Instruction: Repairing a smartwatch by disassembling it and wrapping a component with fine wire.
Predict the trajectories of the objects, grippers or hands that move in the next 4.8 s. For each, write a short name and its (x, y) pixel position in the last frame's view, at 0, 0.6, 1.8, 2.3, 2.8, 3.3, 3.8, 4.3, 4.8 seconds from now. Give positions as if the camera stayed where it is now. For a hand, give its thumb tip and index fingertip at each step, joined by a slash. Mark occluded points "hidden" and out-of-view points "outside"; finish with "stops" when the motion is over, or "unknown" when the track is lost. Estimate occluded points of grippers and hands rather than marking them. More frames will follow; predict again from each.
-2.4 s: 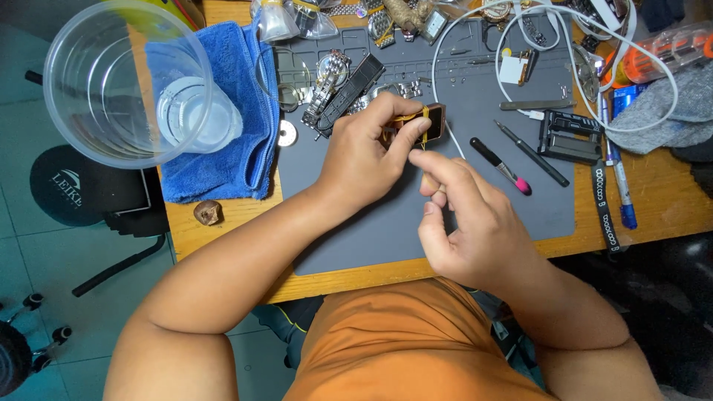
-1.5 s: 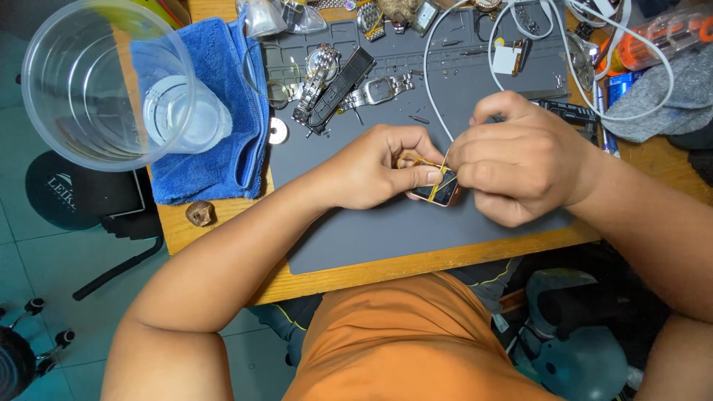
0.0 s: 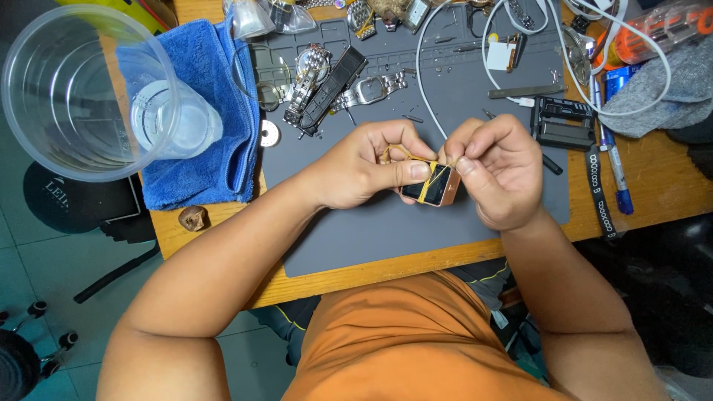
rose-gold smartwatch body: (430, 183) (431, 176) (422, 149) (421, 154) (412, 152) (414, 159) (425, 172) (440, 155) (433, 147)
yellow rubber band: (430, 179) (431, 176) (417, 149) (422, 154) (409, 149) (415, 159) (450, 193) (442, 196) (443, 192)
left hand: (426, 175)/(433, 161) (428, 167)/(443, 151) (416, 137)/(430, 123) (423, 149)/(433, 132) (418, 158)/(428, 128) (423, 162)/(420, 108) (435, 175)/(433, 131) (431, 176)/(449, 150) (423, 170)/(444, 142)
right hand: (457, 159)/(473, 155) (468, 160)/(495, 179) (445, 159)/(461, 190) (459, 140)/(461, 132) (423, 155)/(423, 134) (431, 157)/(419, 149) (468, 191)/(465, 192) (463, 205)/(455, 206) (430, 205)/(461, 166)

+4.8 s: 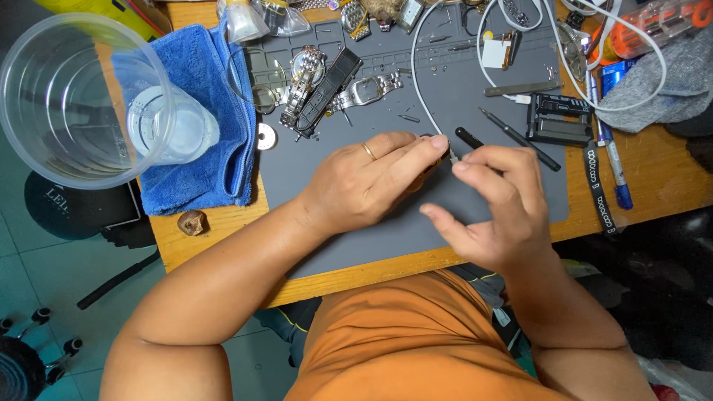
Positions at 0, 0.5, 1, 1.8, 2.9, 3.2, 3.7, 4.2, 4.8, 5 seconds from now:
rose-gold smartwatch body: (428, 145) (435, 150) (421, 127) (422, 133) (417, 130) (424, 137) (425, 139) (416, 113) (411, 113) (405, 112)
yellow rubber band: (440, 190) (441, 186) (459, 173) (435, 156) (414, 134) (421, 139) (421, 142) (414, 120) (406, 117) (403, 114)
left hand: (419, 169)/(439, 140) (420, 161)/(439, 128) (412, 142)/(432, 116) (424, 145)/(426, 137) (402, 119)/(406, 111) (409, 125)/(416, 119) (404, 129)/(419, 129) (413, 152)/(408, 96) (404, 134)/(406, 103) (401, 128)/(402, 104)
right hand: (427, 204)/(456, 164) (459, 223)/(459, 222) (530, 181)/(533, 188) (451, 180)/(461, 223) (416, 155)/(422, 183) (425, 149)/(444, 187) (430, 164)/(435, 185) (422, 130)/(428, 162) (416, 125)/(408, 145) (419, 119)/(411, 142)

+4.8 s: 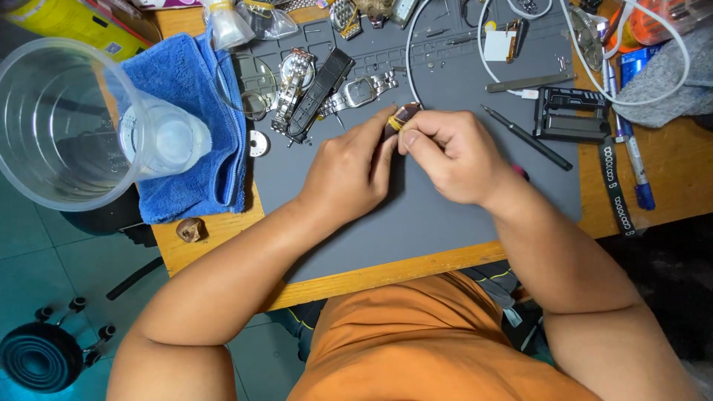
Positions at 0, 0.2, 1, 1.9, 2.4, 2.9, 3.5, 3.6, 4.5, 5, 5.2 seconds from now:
rose-gold smartwatch body: (401, 119) (394, 119) (389, 107) (394, 123) (396, 127) (388, 119) (391, 125) (390, 124) (409, 136) (402, 120) (401, 118)
yellow rubber band: (396, 124) (392, 121) (387, 111) (395, 127) (396, 130) (389, 121) (393, 127) (392, 127) (403, 143) (397, 126) (395, 124)
left hand: (394, 141)/(396, 108) (391, 136)/(391, 110) (375, 110)/(393, 101) (381, 126)/(390, 97) (386, 136)/(390, 106) (376, 125)/(377, 101) (376, 129)/(382, 103) (374, 126)/(382, 101) (411, 165)/(412, 113) (386, 133)/(398, 110) (381, 126)/(397, 112)
right hand: (407, 132)/(398, 154) (409, 126)/(401, 150) (412, 135)/(415, 162) (412, 147)/(413, 169) (405, 145)/(417, 174) (395, 151)/(414, 178) (402, 140)/(423, 174) (406, 142)/(421, 173) (415, 148)/(425, 177) (415, 132)/(420, 164) (416, 131)/(416, 162)

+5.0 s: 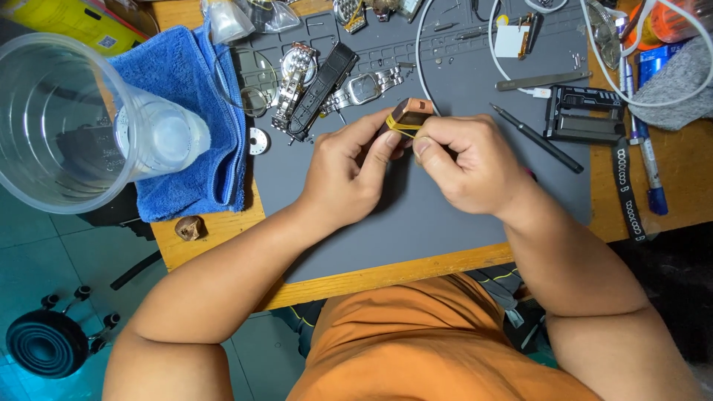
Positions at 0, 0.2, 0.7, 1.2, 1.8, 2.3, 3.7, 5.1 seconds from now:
rose-gold smartwatch body: (407, 119) (405, 117) (401, 119) (404, 140) (397, 174) (399, 198) (391, 131) (407, 141)
yellow rubber band: (401, 126) (399, 124) (399, 123) (397, 144) (393, 171) (397, 196) (413, 130) (444, 136)
left hand: (389, 133)/(402, 109) (384, 126)/(401, 111) (376, 113)/(404, 107) (379, 122)/(412, 128) (395, 139)/(412, 151) (400, 175)/(405, 154) (392, 128)/(396, 93) (412, 145)/(420, 115)
right hand: (420, 133)/(425, 166) (421, 131)/(420, 164) (425, 133)/(421, 168) (405, 154)/(409, 183) (427, 151)/(430, 179) (421, 158)/(435, 188) (436, 115)/(422, 117) (554, 80)/(544, 112)

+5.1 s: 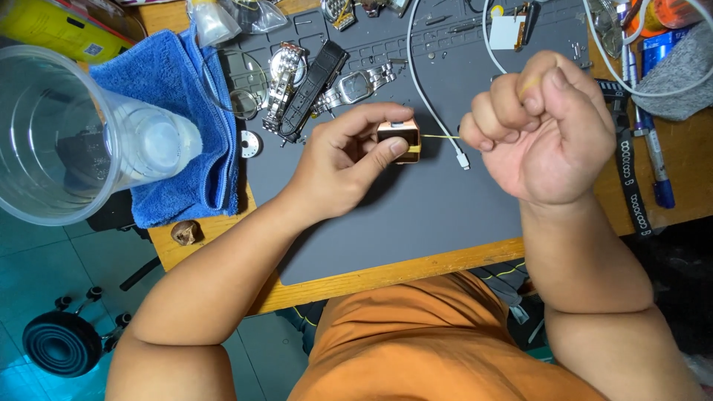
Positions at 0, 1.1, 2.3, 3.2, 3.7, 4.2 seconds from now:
rose-gold smartwatch body: (397, 141) (370, 102) (382, 132) (374, 133) (365, 114) (369, 117)
yellow rubber band: (432, 137) (359, 140) (413, 124) (384, 129) (382, 121) (379, 122)
left hand: (401, 145)/(409, 114) (354, 104)/(351, 96) (382, 130)/(382, 112) (382, 136)/(383, 127) (365, 113)/(363, 95) (372, 120)/(364, 108)
right hand: (544, 76)/(535, 110) (356, 273)/(343, 255) (493, 126)/(461, 146) (419, 199)/(388, 130) (388, 184)/(382, 148) (386, 148)/(380, 145)

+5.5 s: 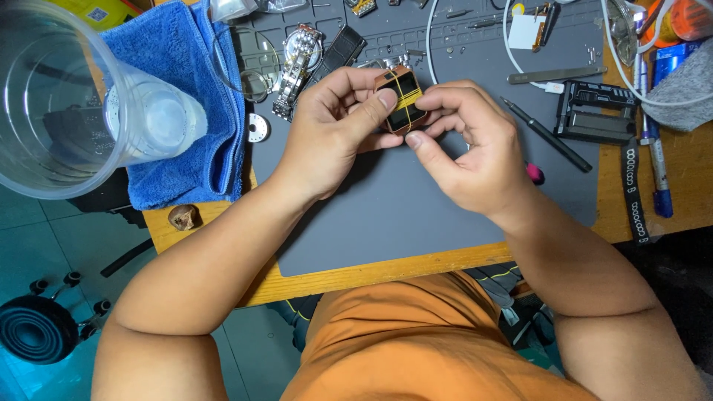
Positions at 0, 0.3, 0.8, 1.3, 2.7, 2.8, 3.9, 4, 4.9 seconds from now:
rose-gold smartwatch body: (402, 101) (404, 101) (409, 103) (411, 106) (421, 132) (423, 132) (401, 136) (399, 134) (388, 101)
yellow rubber band: (408, 100) (408, 100) (419, 107) (421, 111) (441, 133) (443, 133) (422, 126) (419, 125) (388, 103)
left hand: (389, 96)/(394, 83) (393, 98)/(393, 84) (406, 123)/(400, 98) (408, 126)/(401, 105) (412, 135)/(418, 113) (412, 136)/(416, 112) (416, 131)/(427, 113) (410, 127)/(420, 110) (374, 100)/(386, 76)
right hand: (412, 134)/(422, 102) (403, 140)/(423, 100) (418, 121)/(422, 124) (427, 129)/(434, 130) (484, 123)/(500, 154) (500, 121)/(501, 152) (423, 164)/(431, 165) (418, 167)/(427, 161) (406, 165)/(396, 149)

